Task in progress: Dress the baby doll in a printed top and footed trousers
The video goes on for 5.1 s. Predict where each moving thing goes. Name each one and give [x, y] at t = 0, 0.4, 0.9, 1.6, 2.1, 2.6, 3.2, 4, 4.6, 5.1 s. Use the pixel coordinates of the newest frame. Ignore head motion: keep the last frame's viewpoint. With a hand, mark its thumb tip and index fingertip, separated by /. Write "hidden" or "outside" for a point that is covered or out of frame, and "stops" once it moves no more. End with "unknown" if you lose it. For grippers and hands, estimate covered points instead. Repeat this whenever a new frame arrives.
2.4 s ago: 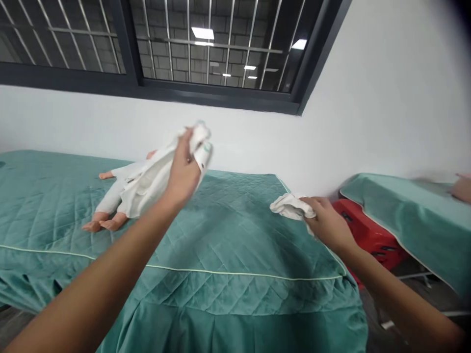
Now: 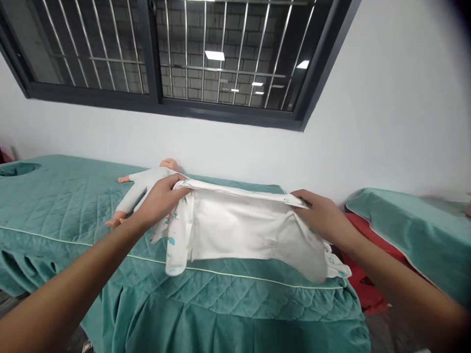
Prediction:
white printed baby top: [239, 226] [233, 236] [225, 234] [228, 218] [227, 219] [228, 221] [230, 218] [234, 217] stops
left hand: [192, 185]/[192, 187] [203, 205]/[197, 202] [214, 210]/[211, 204] [218, 198]/[214, 193] [219, 199]/[215, 196] [226, 199]/[224, 195] stops
right hand: [291, 203]/[285, 200] [262, 213]/[260, 208] [236, 213]/[238, 206] [234, 201]/[238, 195] [233, 199]/[236, 198] [230, 198]/[235, 194] [239, 201]/[234, 196] [265, 208]/[268, 210] [260, 197]/[260, 195] [260, 196]/[260, 197]

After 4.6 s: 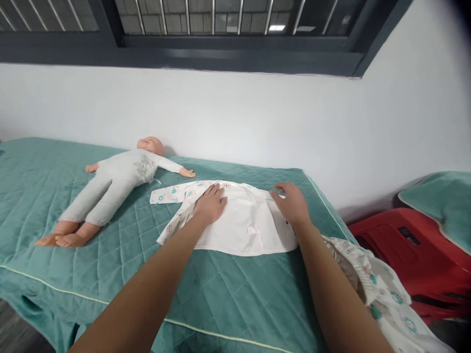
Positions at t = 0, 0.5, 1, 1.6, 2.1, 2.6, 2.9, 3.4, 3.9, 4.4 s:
white printed baby top: [237, 220] [237, 219] [238, 218] [231, 212] [229, 214] [229, 216] [223, 218] [210, 222] [205, 218] [218, 216]
left hand: [225, 197]/[224, 189] [225, 196]/[224, 189] [229, 201]/[231, 196] [266, 246]/[267, 232] [263, 251]/[263, 250] [273, 258]/[270, 262] [216, 246]/[226, 238] [166, 235]/[169, 222] [161, 233]/[167, 231] [199, 234]/[205, 234]
right hand: [274, 193]/[275, 188] [275, 190]/[273, 190] [262, 190]/[262, 201] [267, 190]/[265, 200] [264, 190]/[262, 200] [257, 192]/[254, 199] [229, 220]/[230, 204] [210, 207]/[212, 194] [198, 187]/[203, 180] [218, 188]/[219, 180]

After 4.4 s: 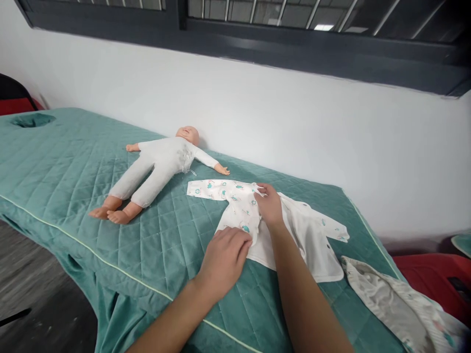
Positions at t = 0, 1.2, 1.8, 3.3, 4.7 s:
left hand: [246, 242]/[251, 243] [248, 250]/[254, 241] [220, 221]/[215, 209] [239, 238]/[254, 230] [239, 237]/[250, 234]
right hand: [257, 194]/[256, 185] [257, 199]/[260, 193] [251, 194]/[246, 192] [253, 198]/[257, 191] [252, 202]/[260, 193]

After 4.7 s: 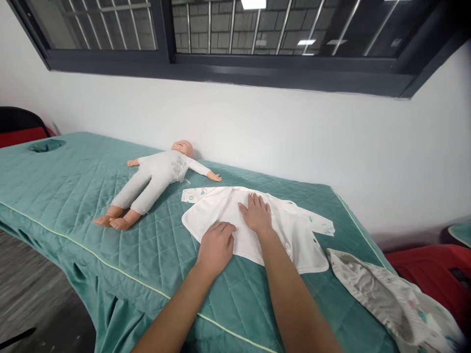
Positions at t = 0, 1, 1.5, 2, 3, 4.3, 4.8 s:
white printed baby top: [249, 230] [249, 230] [249, 230] [249, 230] [260, 239] [236, 230] [236, 231]
baby doll: [163, 169] [163, 169] [166, 168] [240, 197] [254, 218] [277, 222] [276, 221]
left hand: [228, 234]/[238, 231] [134, 171]/[132, 167] [148, 162]/[157, 170] [220, 195]/[223, 197] [224, 207]/[226, 200] [208, 189]/[211, 193] [221, 195]/[222, 199]
right hand: [242, 203]/[250, 195] [204, 163]/[219, 154] unknown

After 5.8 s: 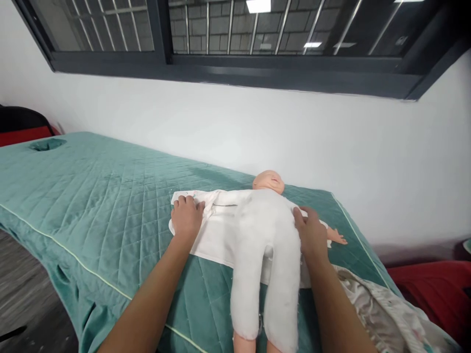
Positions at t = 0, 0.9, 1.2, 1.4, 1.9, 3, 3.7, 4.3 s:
white printed baby top: [223, 235] [216, 238] [236, 237] [227, 201] [239, 217] [239, 225] [237, 204] [276, 252]
baby doll: [267, 224] [257, 217] [252, 220] [255, 225] [251, 223] [256, 220] [252, 208] [248, 219]
left hand: [202, 202]/[193, 202] [241, 190]/[243, 192] [250, 193]/[252, 193] [256, 206]/[254, 207] [229, 239]/[230, 243] [265, 194]/[264, 188] [296, 219]/[300, 218] [290, 212]/[294, 210]
right hand: [298, 209]/[301, 208] [282, 205]/[286, 199] unknown

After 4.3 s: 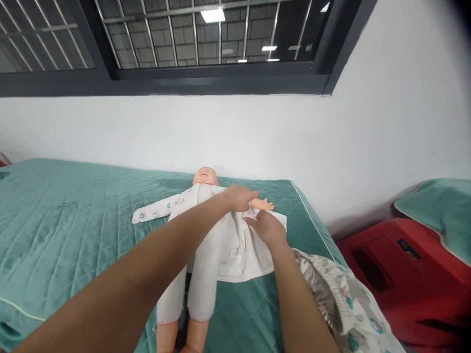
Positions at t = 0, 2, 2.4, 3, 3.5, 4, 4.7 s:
white printed baby top: [239, 245] [222, 222] [209, 222] [202, 222] [202, 222] [201, 220] [194, 213]
left hand: [247, 206]/[251, 203] [229, 196]/[228, 194] [222, 189]/[227, 183] [227, 193]/[222, 182] [204, 179]/[212, 174] [205, 182]/[210, 178] [163, 241]/[170, 233]
right hand: [250, 217]/[258, 222] [232, 216]/[227, 192] [229, 210]/[226, 201] [218, 217]/[221, 217] [223, 216]/[223, 219] [218, 219]/[219, 221] [201, 241]/[202, 226]

